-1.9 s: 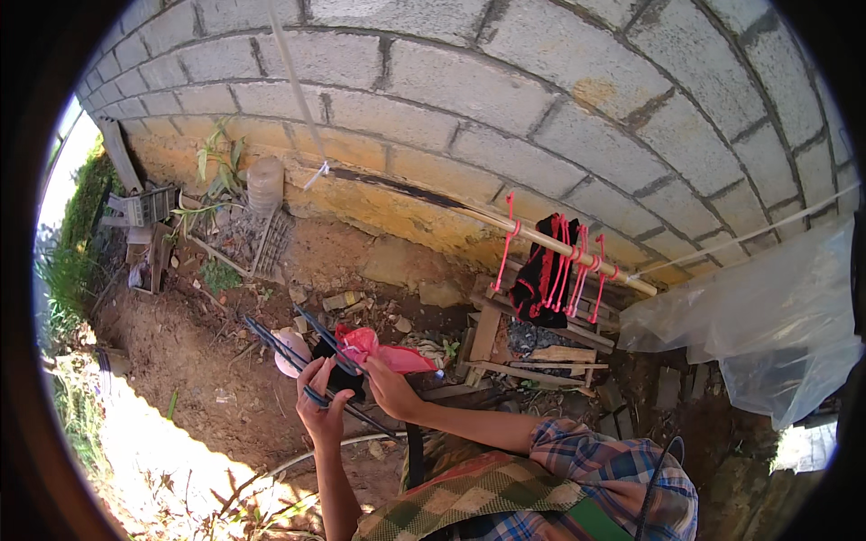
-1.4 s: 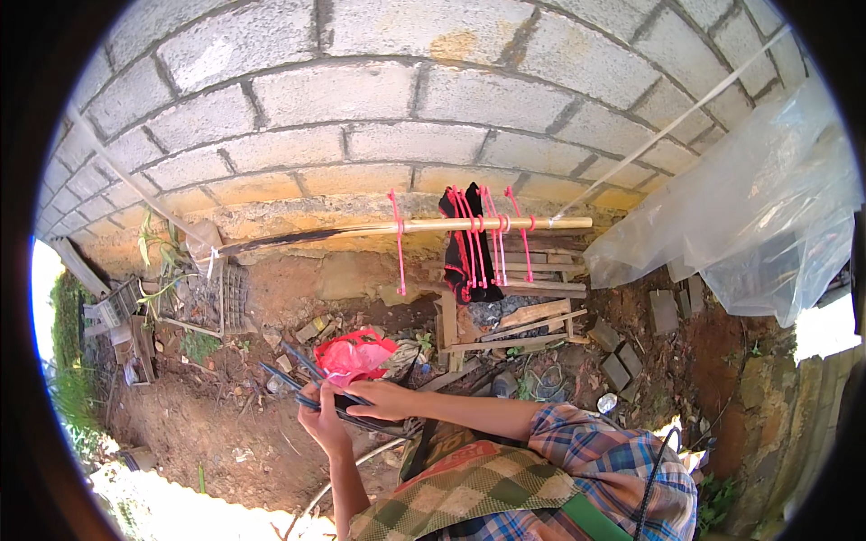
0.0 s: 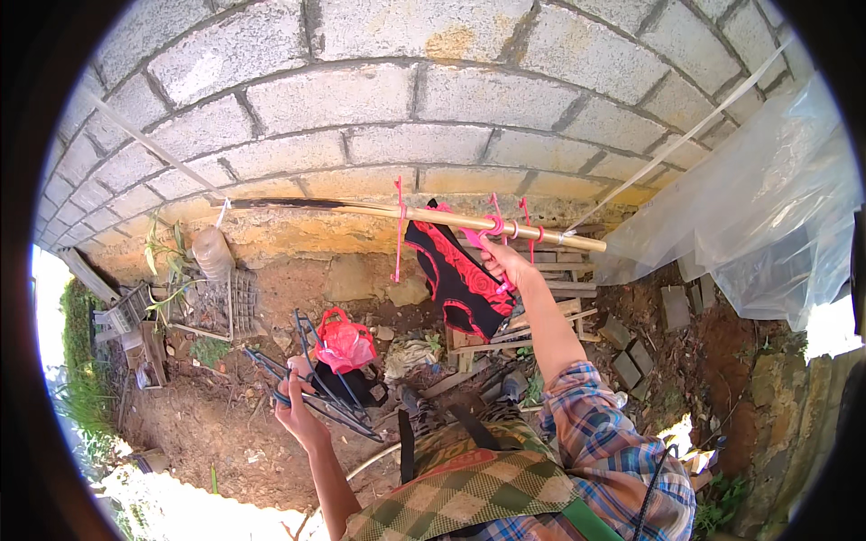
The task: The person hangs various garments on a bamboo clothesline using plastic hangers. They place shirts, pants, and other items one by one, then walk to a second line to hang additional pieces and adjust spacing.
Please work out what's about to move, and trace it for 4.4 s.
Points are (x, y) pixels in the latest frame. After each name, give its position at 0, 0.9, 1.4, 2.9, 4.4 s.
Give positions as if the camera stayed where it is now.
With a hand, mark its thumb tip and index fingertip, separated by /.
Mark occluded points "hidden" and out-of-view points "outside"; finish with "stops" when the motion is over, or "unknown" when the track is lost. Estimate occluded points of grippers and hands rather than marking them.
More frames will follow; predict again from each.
bunch of blue hangers with underwear: (329, 375) (346, 356) (361, 437) outside hidden
bunch of pink hangers with dark underwear: (460, 273) (484, 313) (497, 343) outside hidden
left hand: (291, 376)/(300, 375) (313, 344)/(324, 354) (344, 441)/(359, 443) outside unknown
right hand: (482, 235)/(489, 256) (501, 322)/(503, 332) (527, 349)/(527, 350) outside unknown

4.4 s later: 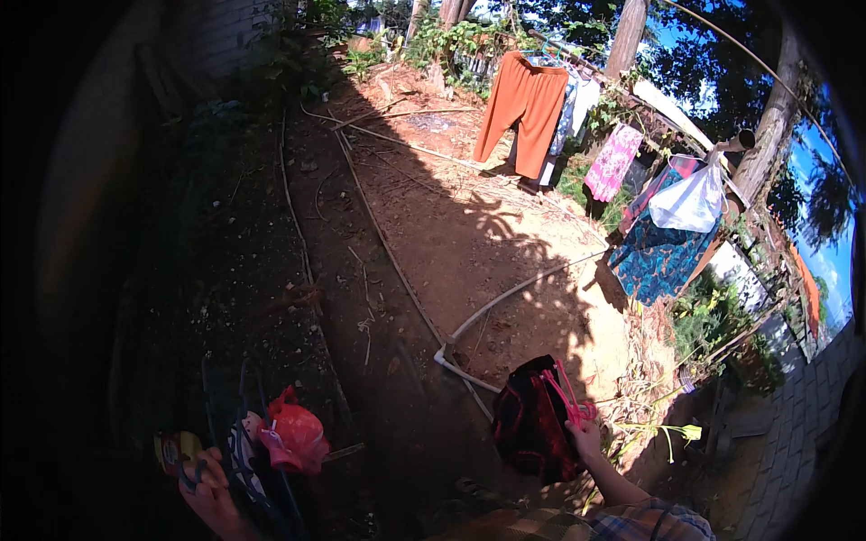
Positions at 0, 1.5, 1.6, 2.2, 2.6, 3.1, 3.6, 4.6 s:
bunch of blue hangers with underwear: (264, 446) (369, 114) (374, 113) (467, 119) (528, 91) (572, 100) (587, 98) (588, 101)
bunch of pink hangers with dark underwear: (541, 417) (460, 159) (460, 148) (475, 121) (537, 95) (581, 104) (596, 103) (602, 105)
green hanger with pink floral shorts: (613, 162) (613, 162) (613, 162) (613, 162) (613, 162) (613, 162) (619, 149) (622, 113)
left hand: (200, 476)/(212, 481) (360, 115)/(362, 116) (369, 112)/(371, 114) (477, 117)/(475, 126) (538, 94)/(538, 100) (582, 101)/(582, 107) (598, 101)/(598, 105) (605, 104)/(605, 108)
right hand: (569, 422)/(569, 431) (461, 166)/(460, 178) (457, 156)/(456, 167) (475, 126)/(478, 132) (536, 96)/(539, 102) (605, 99)/(605, 104) (637, 86)/(635, 93) (626, 84)/(622, 89)

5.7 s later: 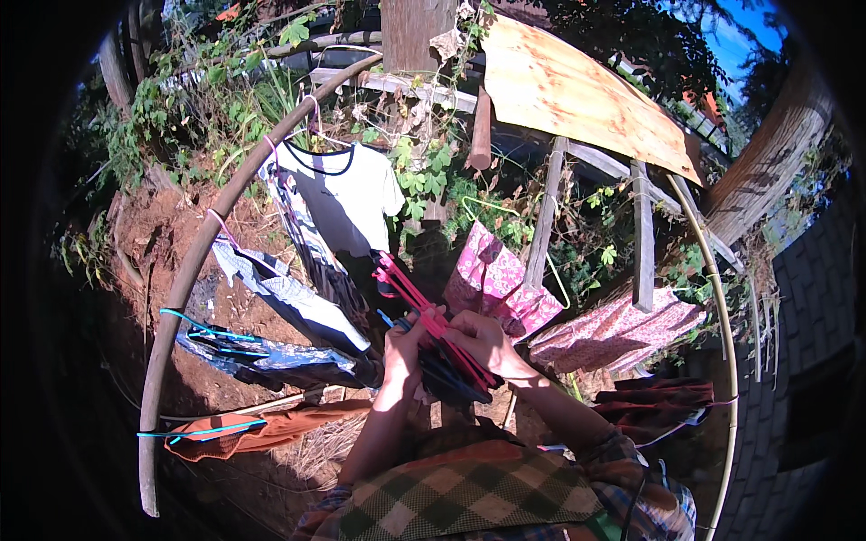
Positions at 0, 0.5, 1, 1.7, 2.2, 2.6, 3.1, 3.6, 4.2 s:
bunch of blue hangers with underwear: (419, 349) (404, 351) (397, 350) (397, 354) (400, 354) (396, 358) (390, 364) (396, 370) (390, 372)
bunch of pink hangers with dark underwear: (433, 322) (416, 323) (411, 331) (410, 332) (418, 337) (413, 346) (412, 353) (420, 362) (410, 364)
pink hanger with black shorts: hidden (462, 213) (465, 170) (448, 203) (448, 188) (432, 189) (449, 191) (449, 191) (476, 209)
left hand: (426, 311)/(432, 305) (411, 312)/(415, 307) (407, 325)/(410, 317) (408, 330)/(411, 322) (414, 335)/(416, 325) (409, 343)/(409, 334) (405, 350)/(407, 341) (416, 355)/(413, 348) (406, 355)/(401, 355)
right hand: (448, 332)/(453, 335) (492, 193)/(484, 204) (485, 140)/(485, 141) (466, 152)/(468, 151) (453, 154)/(458, 155) (452, 161)/(453, 160) (590, 219)/(592, 217) (577, 232)/(576, 224) (489, 176)/(491, 178)

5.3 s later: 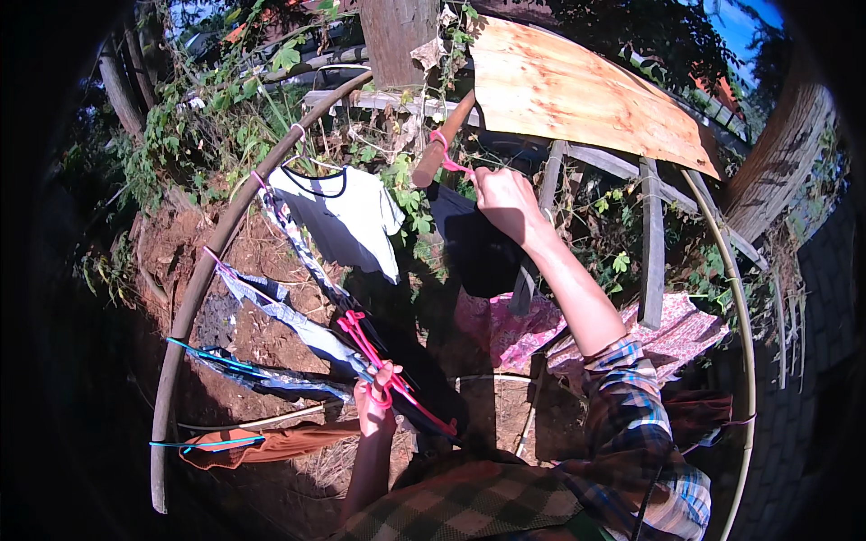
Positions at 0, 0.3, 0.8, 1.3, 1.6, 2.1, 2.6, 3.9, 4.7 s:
bunch of blue hangers with underwear: (372, 379) (370, 381) (395, 398) (386, 409) (383, 405) (370, 411) (359, 416) (385, 405) (411, 403)
bunch of pink hangers with dark underwear: (392, 375) (390, 377) (396, 363) (390, 386) (387, 383) (386, 392) (381, 396) (405, 388) (435, 393)
pink hanger with black shorts: (474, 233) (458, 246) (412, 361) (407, 374) (406, 372) (407, 382) (401, 383) hidden hidden
green hanger with pink floral shorts: (507, 325) (507, 325) (507, 325) (507, 325) (507, 325) (518, 309) (485, 314) (500, 285) (500, 285)
left hand: (385, 367)/(385, 365) (382, 368)/(382, 363) (405, 374)/(407, 369) (395, 389)/(390, 382) (384, 387)/(377, 381) (374, 394)/(368, 389) (368, 403)/(362, 398) (414, 395)/(413, 393) (431, 391)/(428, 392)
right hand: (478, 181)/(485, 186) (486, 245)/(488, 242) (425, 400)/(429, 377) (441, 442)/(434, 404) (448, 437)/(442, 416) (534, 274)/(548, 257) (481, 289)/(485, 285) (438, 418)/(434, 396) (577, 348)/(579, 345)

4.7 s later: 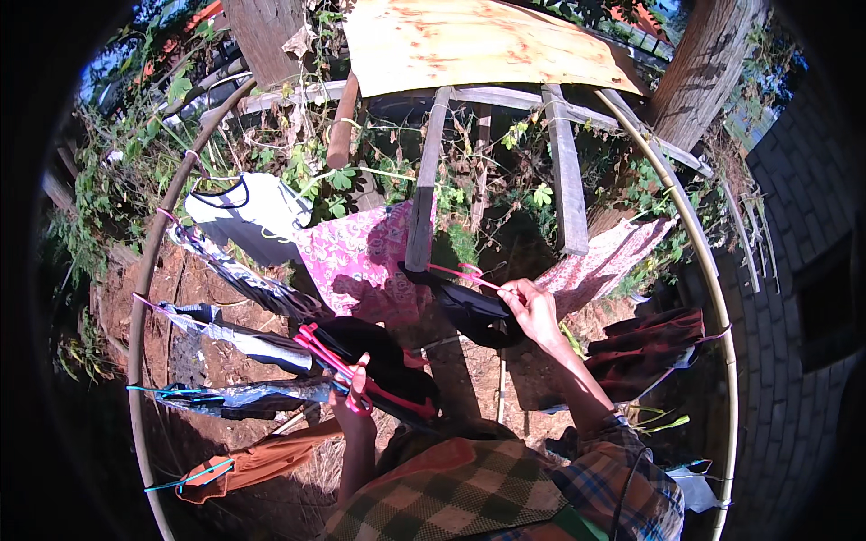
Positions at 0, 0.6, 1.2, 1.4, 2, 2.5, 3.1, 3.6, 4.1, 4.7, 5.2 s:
bunch of blue hangers with underwear: (345, 388) (318, 393) (317, 395) (322, 389) (333, 388) (325, 393) (320, 374) (336, 371) (321, 381) (287, 403) (299, 400)
bunch of pink hangers with dark underwear: (365, 372) (339, 381) (335, 379) (339, 375) (343, 375) (344, 376) (331, 352) (350, 351) (327, 360) (289, 380) (305, 381)
pink hanger with black briefs: (467, 298) (394, 250) (403, 262) (404, 256) (392, 266) (421, 255) (426, 338) (413, 349) (407, 328) (366, 349) (377, 347)
left hand: (360, 371)/(359, 373) (333, 378)/(326, 373) (330, 376)/(327, 374) (338, 372)/(334, 370) (348, 373)/(344, 372) (336, 377)/(333, 373) (333, 364)/(328, 356) (362, 376)/(355, 374) (345, 369)/(341, 372) (303, 387)/(299, 387) (321, 389)/(317, 388)
right hand: (504, 293)/(507, 289) (471, 249)/(470, 247) (462, 246)/(468, 247) (462, 247)/(463, 247) (466, 243)/(468, 230) (468, 244)/(474, 241) (481, 322)/(479, 313) (472, 322)/(467, 316) (470, 301)/(468, 289) (432, 348)/(428, 343) (436, 284)/(433, 285)

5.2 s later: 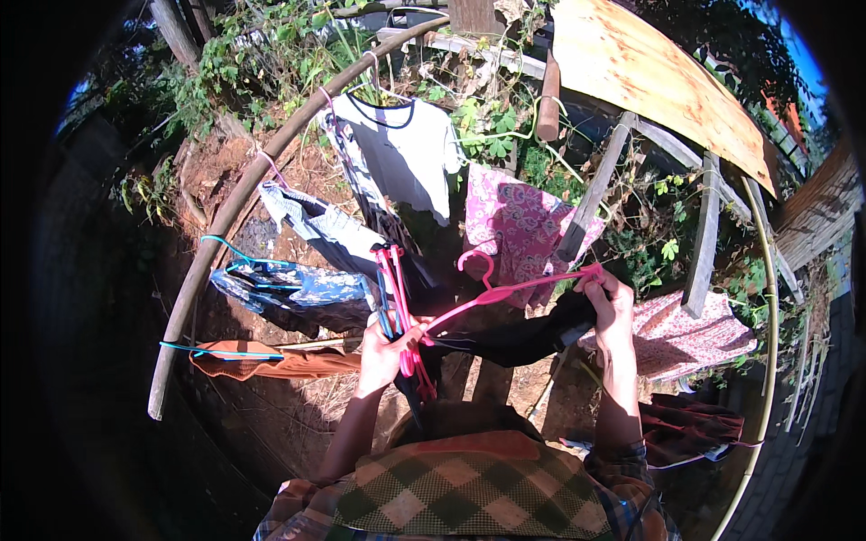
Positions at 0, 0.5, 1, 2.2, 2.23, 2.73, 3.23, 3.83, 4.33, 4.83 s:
bunch of blue hangers with underwear: (390, 329) (400, 329) (393, 335) (400, 333) (400, 333) (410, 335) (400, 327) (388, 346) (366, 367) (368, 373)
bunch of pink hangers with dark underwear: (406, 314) (423, 315) (409, 320) (419, 325) (419, 325) (427, 324) (417, 320) (418, 324) (401, 334) (408, 339)
pink hanger with black briefs: (501, 314) (481, 344) (464, 352) (474, 357) (474, 355) (471, 349) (475, 347) (483, 388) (469, 413) (458, 415)
left hand: (417, 328)/(414, 325) (443, 349)/(440, 332) (439, 351)/(425, 342) (445, 348)/(434, 349) (444, 348)/(433, 349) (450, 347)/(439, 344) (436, 326)/(423, 329) (424, 372)/(408, 360) (397, 395)/(381, 382) (399, 396)/(383, 384)
right hand: (584, 282)/(579, 282) (464, 337)/(473, 331) (459, 342)/(465, 335) (485, 343)/(480, 330) (483, 343)/(477, 329) (463, 338)/(458, 321) (469, 388)/(472, 359) (472, 362)/(468, 361) (504, 389)/(503, 384) (463, 397)/(454, 392)

